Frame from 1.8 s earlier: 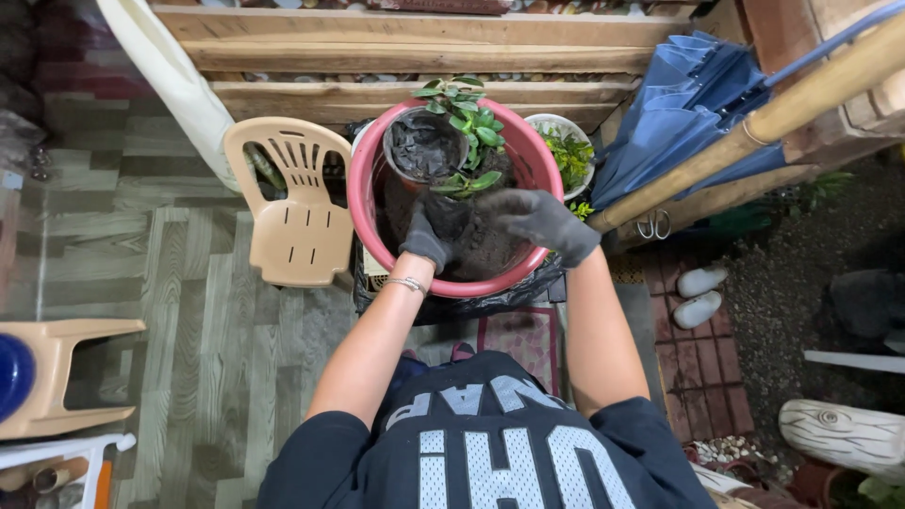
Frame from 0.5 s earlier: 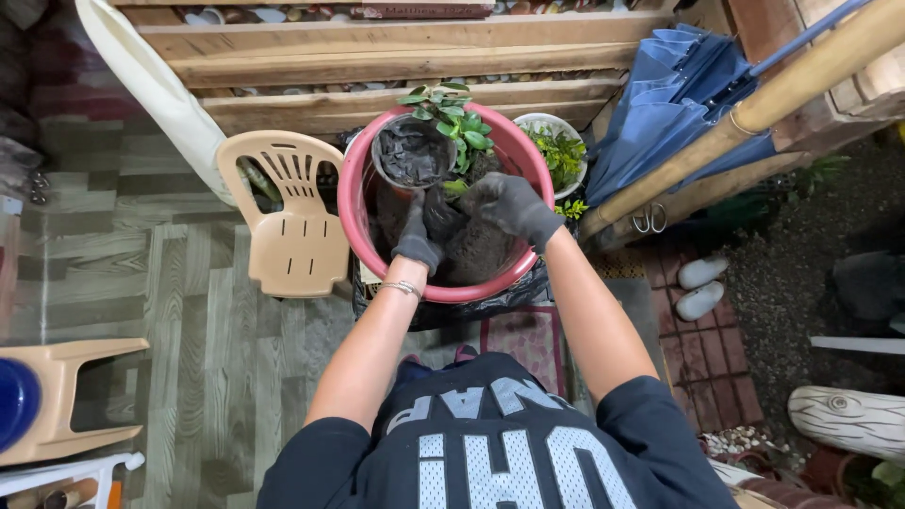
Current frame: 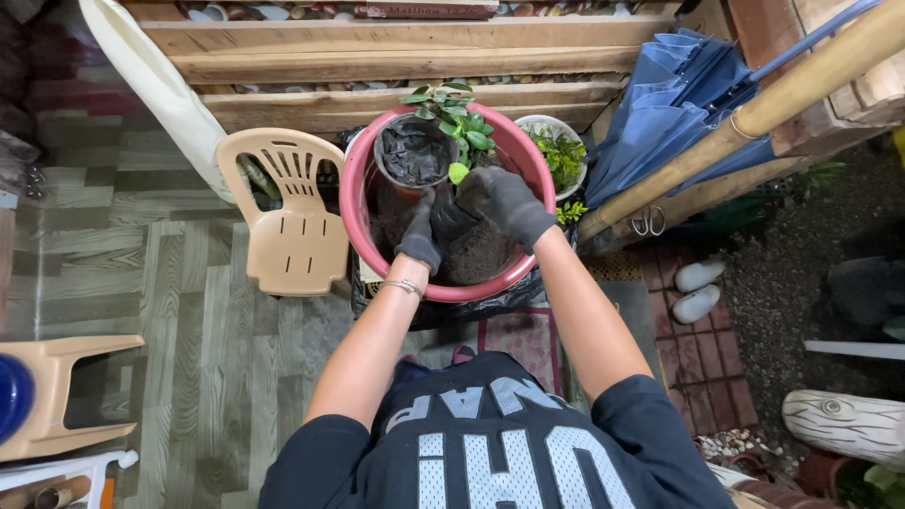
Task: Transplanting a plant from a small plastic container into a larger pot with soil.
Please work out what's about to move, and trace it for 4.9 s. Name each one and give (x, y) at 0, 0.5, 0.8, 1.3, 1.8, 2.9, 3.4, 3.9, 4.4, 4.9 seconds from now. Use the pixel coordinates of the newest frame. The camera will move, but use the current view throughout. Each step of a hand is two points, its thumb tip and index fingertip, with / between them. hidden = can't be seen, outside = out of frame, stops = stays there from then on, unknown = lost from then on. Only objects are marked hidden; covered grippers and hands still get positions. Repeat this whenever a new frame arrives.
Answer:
green seedling in black nursery bag: (451, 206) (450, 208) (445, 202) (448, 205) (445, 204) (466, 207) stops
left hand: (429, 186)/(460, 184) (423, 185)/(457, 185) (413, 188)/(446, 182) (420, 190)/(450, 192) (413, 186)/(452, 185) (436, 190)/(461, 192) (452, 207)/(460, 200) (460, 216)/(463, 211) (463, 222)/(466, 213) (444, 205)/(458, 200)
right hand: (477, 204)/(464, 188) (480, 217)/(457, 190) (478, 221)/(466, 195) (455, 228)/(450, 200) (457, 219)/(450, 199) (447, 236)/(473, 193) (456, 233)/(482, 193) (457, 236)/(482, 200) (460, 240)/(484, 196) (455, 241)/(483, 188)

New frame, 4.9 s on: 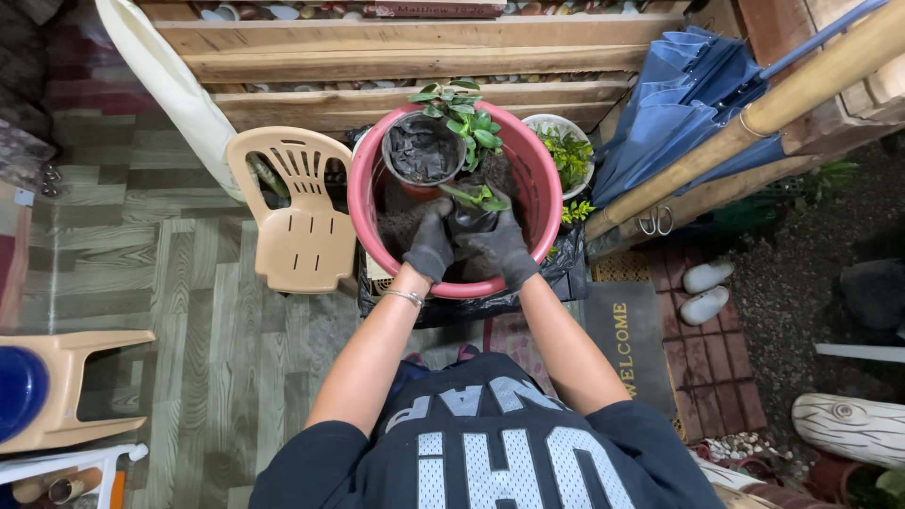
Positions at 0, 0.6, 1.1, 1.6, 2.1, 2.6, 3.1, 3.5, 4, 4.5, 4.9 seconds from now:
green seedling in black nursery bag: (474, 211) (461, 210) (461, 214) (468, 210) (462, 214) (456, 225) (457, 231) (453, 229) (452, 221) (457, 231) (468, 215)
left hand: (448, 203)/(462, 198) (432, 197)/(449, 196) (428, 196)/(446, 191) (456, 214)/(455, 196) (437, 205)/(448, 191) (436, 205)/(448, 193) (438, 210)/(450, 198) (439, 210)/(448, 198) (419, 202)/(455, 199) (437, 200)/(468, 202) (434, 198)/(461, 200)
right hand: (458, 240)/(487, 186) (463, 231)/(480, 195) (460, 236)/(472, 205) (459, 238)/(485, 188) (492, 201)/(480, 189) (487, 204)/(475, 197) (478, 213)/(471, 201) (472, 223)/(465, 206) (473, 216)/(474, 196) (481, 203)/(477, 193) (494, 194)/(490, 185)

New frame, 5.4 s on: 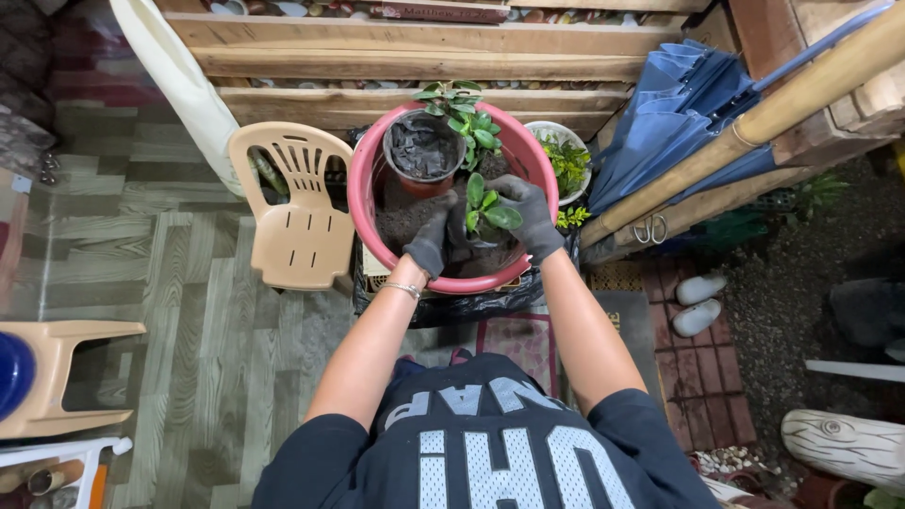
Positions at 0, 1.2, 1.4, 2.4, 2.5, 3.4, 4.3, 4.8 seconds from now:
green seedling in black nursery bag: (482, 221) (446, 213) (446, 210) (441, 208) (440, 207) (487, 184) (470, 208) (444, 222)
left hand: (450, 196)/(473, 207) (419, 206)/(431, 204) (422, 206)/(443, 205) (414, 208)/(435, 193) (412, 208)/(431, 193) (410, 199)/(429, 223) (422, 204)/(441, 209) (423, 199)/(450, 196)
right hand: (487, 200)/(484, 189) (453, 238)/(455, 226) (465, 220)/(468, 215) (489, 199)/(482, 179) (472, 216)/(467, 194) (455, 213)/(505, 164) (451, 232)/(493, 184) (484, 229)/(486, 205)

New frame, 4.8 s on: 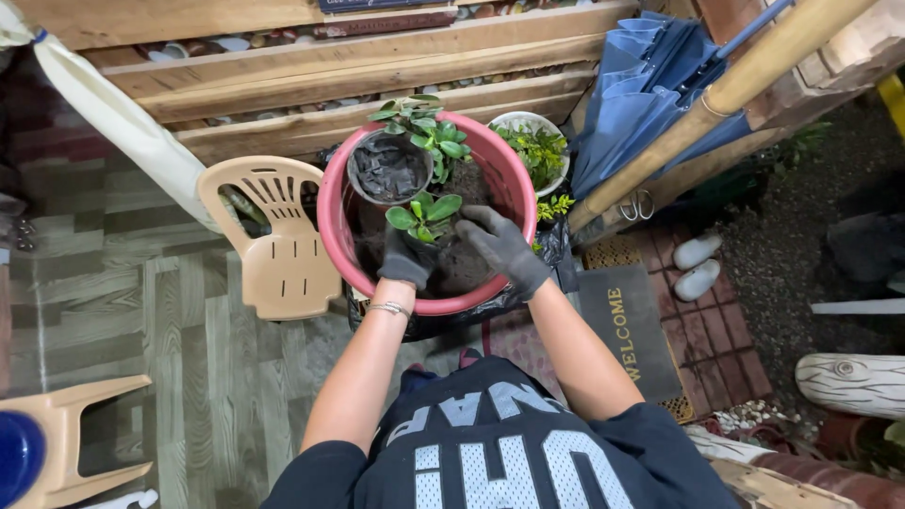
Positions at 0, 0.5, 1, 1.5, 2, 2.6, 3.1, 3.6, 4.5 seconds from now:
green seedling in black nursery bag: (421, 229) (423, 234) (444, 242) (669, 157) (554, 188) (549, 194) (516, 262) stops
left hand: (398, 208)/(424, 201) (405, 209)/(434, 202) (403, 210)/(423, 202) (352, 212)/(379, 202) (276, 245)/(310, 222) (268, 236)/(310, 217) (242, 244)/(281, 220) (326, 239)/(342, 227) (399, 252)/(392, 239)
right hand: (459, 233)/(459, 208) (460, 229)/(448, 219) (461, 246)/(451, 245) (583, 189)/(569, 191) (555, 207)/(546, 191) (550, 217)/(543, 208) (533, 213)/(523, 204) (573, 239)/(576, 227) (413, 300)/(407, 284)

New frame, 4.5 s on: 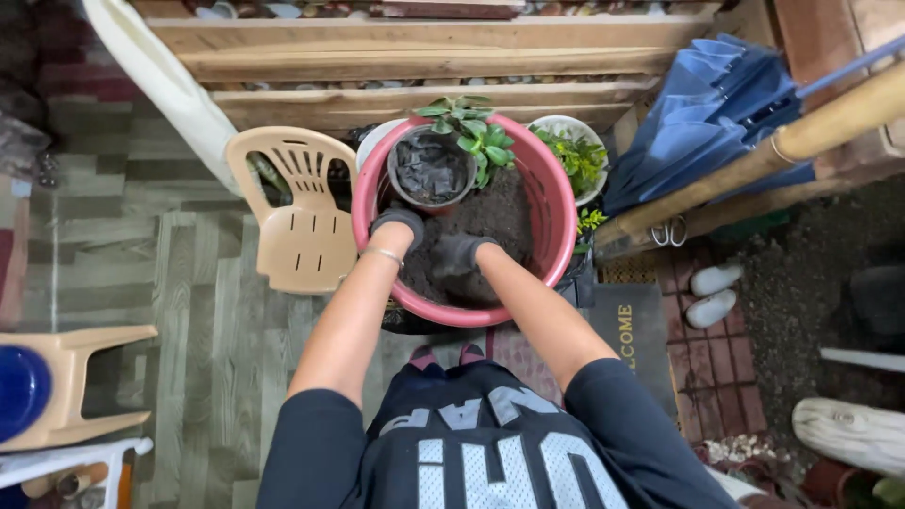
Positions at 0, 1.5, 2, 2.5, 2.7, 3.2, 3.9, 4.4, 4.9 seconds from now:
small black plastic nursery bag: hidden hidden (402, 153) (398, 142) (399, 155) (425, 224) (445, 222) (447, 221) (440, 228)
left hand: (425, 226)/(417, 214) (425, 249)/(425, 245) (414, 174)/(418, 172) (387, 139)/(386, 136) (389, 164)/(385, 161) (427, 222)/(426, 226) (425, 227)/(417, 205) (430, 222)/(424, 206) (418, 223)/(416, 209)
right hand: (437, 273)/(430, 258) (447, 255)/(448, 240) (445, 261)/(450, 252) (448, 258)/(452, 250) (450, 253)/(451, 245) (443, 232)/(449, 223) (471, 219)/(465, 221) (469, 220)/(465, 216) (459, 224)/(463, 199)

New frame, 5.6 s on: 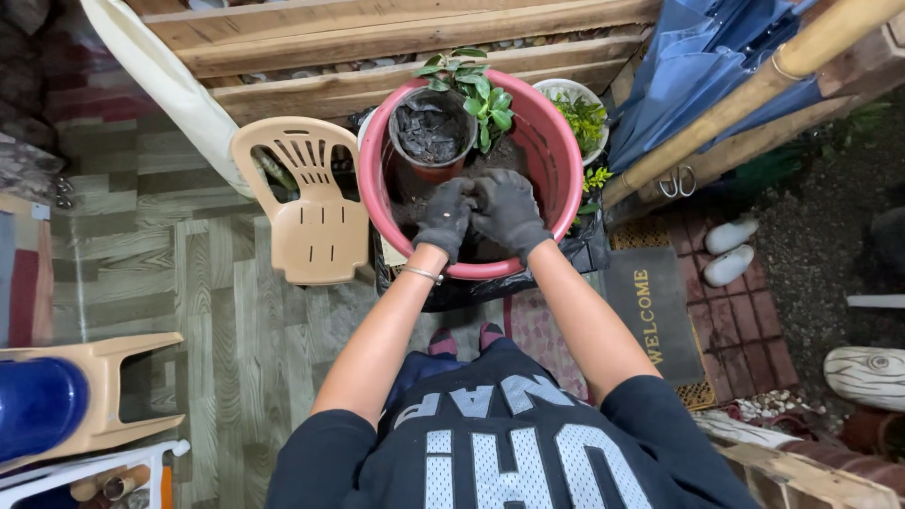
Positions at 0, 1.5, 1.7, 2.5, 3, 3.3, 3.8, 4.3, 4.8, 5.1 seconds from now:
left hand: (465, 201)/(466, 185) (450, 200)/(454, 195) (455, 204)/(463, 194) (443, 197)/(447, 189) (447, 204)/(448, 201) (453, 207)/(456, 190) (461, 211)/(467, 191) (456, 210)/(460, 201) (450, 203)/(449, 203) (448, 200)/(452, 185)
right hand: (470, 210)/(475, 183) (477, 213)/(466, 208) (476, 216)/(467, 209) (479, 194)/(474, 175) (494, 201)/(489, 201) (477, 193)/(467, 178) (486, 187)/(486, 174) (476, 199)/(479, 180) (483, 178)/(482, 170) (477, 237)/(476, 218)

